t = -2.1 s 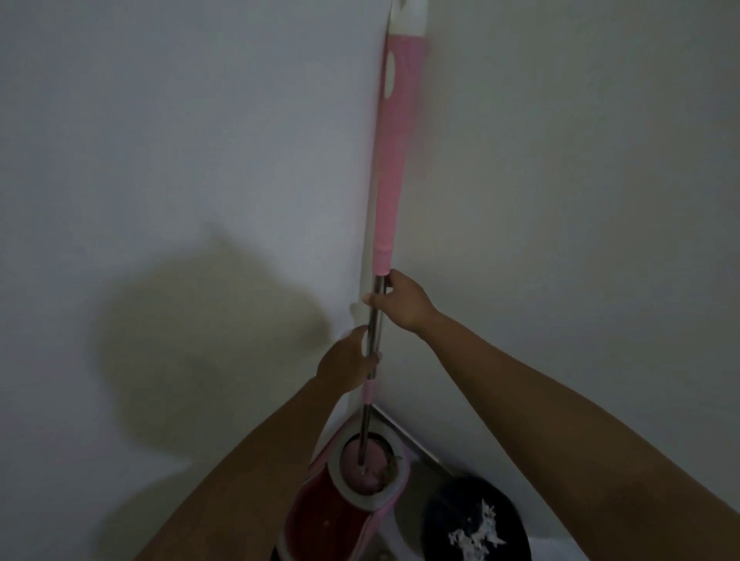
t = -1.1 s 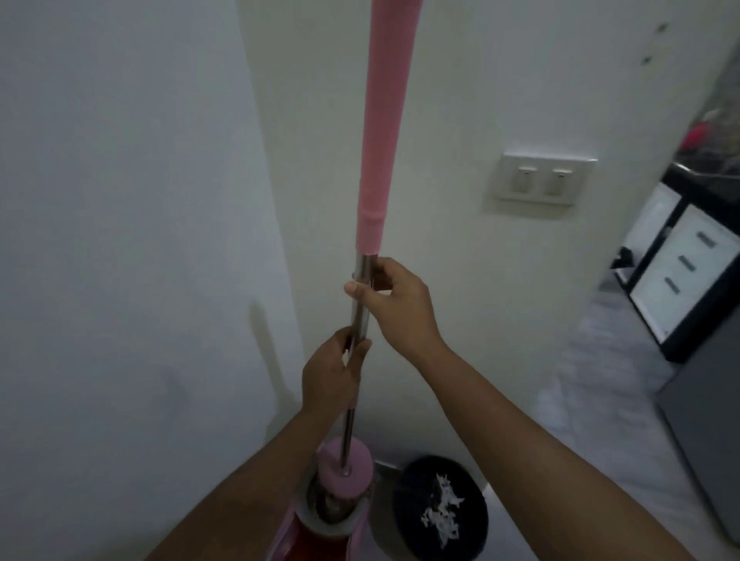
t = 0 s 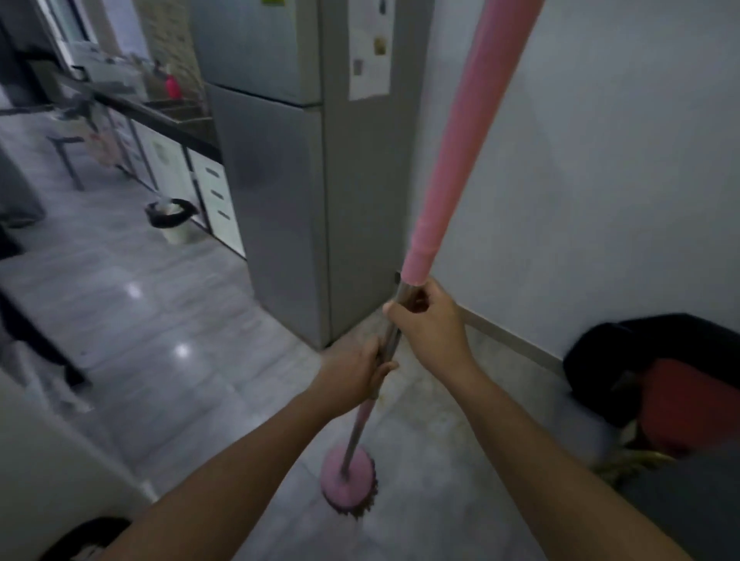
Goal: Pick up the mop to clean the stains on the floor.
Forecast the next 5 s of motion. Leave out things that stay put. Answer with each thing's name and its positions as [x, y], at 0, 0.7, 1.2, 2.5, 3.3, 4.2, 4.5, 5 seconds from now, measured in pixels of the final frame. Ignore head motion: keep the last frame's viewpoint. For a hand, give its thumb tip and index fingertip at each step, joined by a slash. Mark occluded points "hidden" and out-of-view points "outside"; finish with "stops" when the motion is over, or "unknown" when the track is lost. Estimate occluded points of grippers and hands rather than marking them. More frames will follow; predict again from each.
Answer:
pink-handled spin mop: [394, 326] [517, 401] [553, 434] [425, 382] [423, 426] [360, 390] [347, 411] [365, 321]
left hand: [399, 359]/[381, 350] [511, 411]/[507, 409] [539, 443]/[534, 439] [417, 376]/[414, 379] [418, 414]/[413, 421] [369, 384]/[361, 393] [358, 402]/[348, 410] [375, 317]/[365, 324]
right hand: [385, 306]/[393, 298] [526, 392]/[527, 391] [574, 422]/[573, 428] [434, 373]/[429, 375] [429, 420]/[427, 419] [362, 381]/[365, 383] [345, 403]/[347, 413] [364, 312]/[359, 322]

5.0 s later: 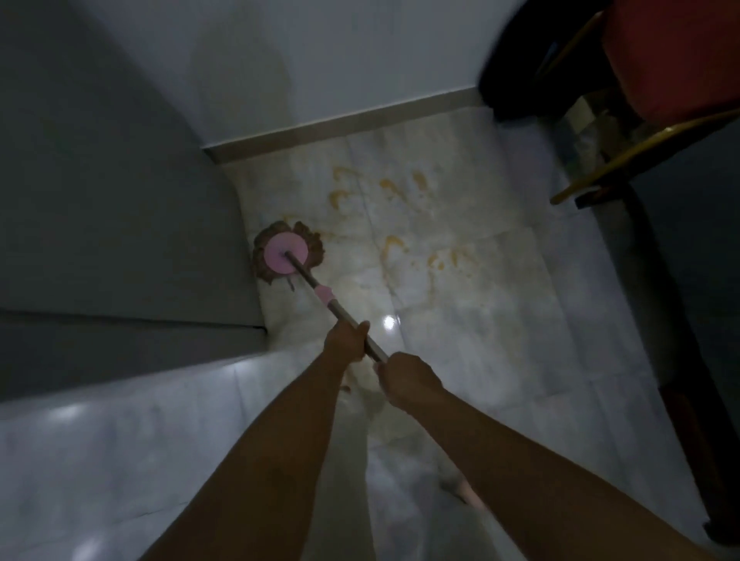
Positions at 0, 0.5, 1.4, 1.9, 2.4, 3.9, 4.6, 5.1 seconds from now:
pink-handled spin mop: [376, 352] [355, 315] [430, 397] [393, 254] [487, 429] [551, 346] [598, 365] [551, 204]
left hand: [366, 320]/[357, 334] [351, 285]/[334, 295] [419, 361]/[403, 355] [392, 225]/[374, 231] [481, 392]/[466, 397] [541, 313]/[520, 321] [586, 329]/[561, 326] [538, 183]/[519, 194]
right hand: [380, 360]/[386, 375] [356, 322]/[360, 340] [437, 409]/[438, 427] [391, 256]/[395, 271] [498, 447]/[496, 459] [572, 353]/[565, 368] [621, 378]/[613, 388] [575, 200]/[570, 217]

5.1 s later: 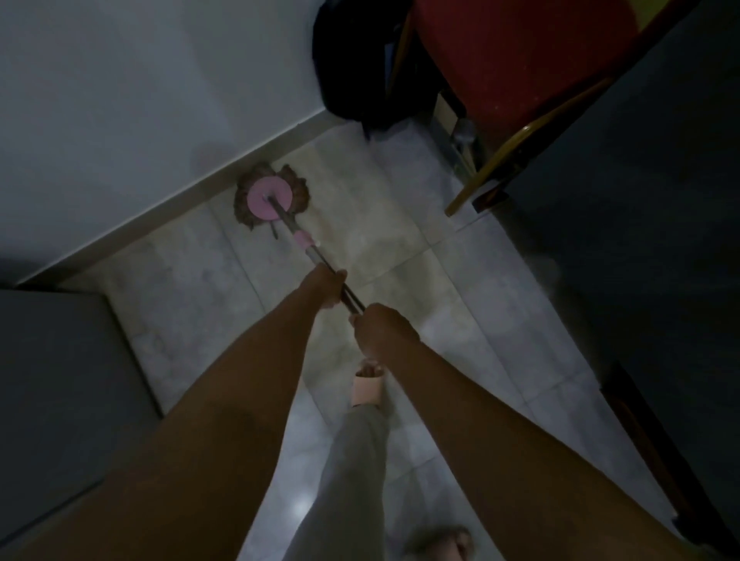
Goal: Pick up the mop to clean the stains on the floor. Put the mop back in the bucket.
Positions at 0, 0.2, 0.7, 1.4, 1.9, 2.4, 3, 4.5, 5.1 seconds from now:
pink-handled spin mop: [351, 302] [404, 337] outside [502, 492] [411, 467] [641, 379] [476, 472] hidden hidden
left hand: [342, 270]/[334, 280] [390, 302]/[375, 306] [663, 514]/[676, 548] [460, 463]/[473, 481] [400, 464]/[384, 456] [598, 398]/[565, 369] [472, 448]/[438, 424] unknown
right hand: [353, 314]/[364, 325] [410, 351]/[419, 361] outside [533, 528]/[538, 520] [438, 502]/[443, 475] outside/[721, 377] [542, 546]/[535, 489] unknown

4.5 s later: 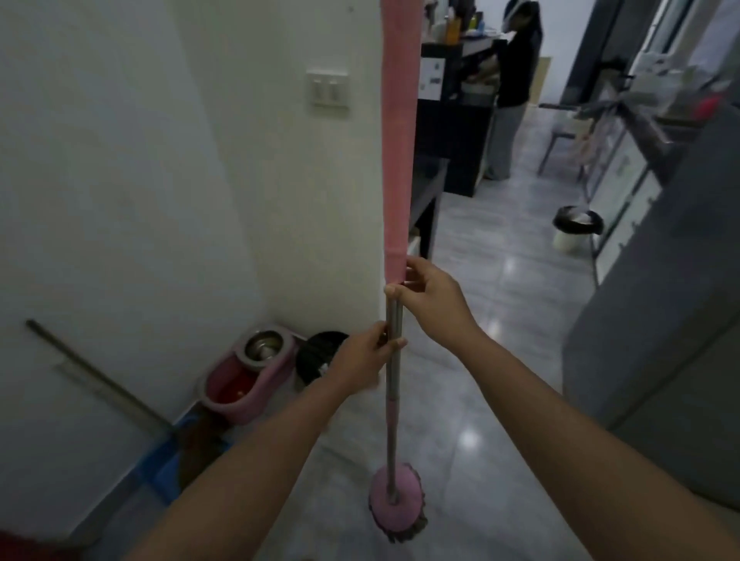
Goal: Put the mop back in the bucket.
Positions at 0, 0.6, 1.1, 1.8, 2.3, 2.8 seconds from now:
pink-handled spin mop: [394, 319] [233, 176] [224, 151] [222, 196] stops
left hand: [405, 338]/[397, 337] [244, 193]/[233, 211] [233, 162]/[228, 174] [230, 207]/[227, 214] stops
right hand: [386, 285]/[388, 260] [223, 139]/[221, 127] [212, 119]/[208, 108] [216, 175]/[214, 171] [215, 177]/[215, 175] [222, 183]/[228, 180]

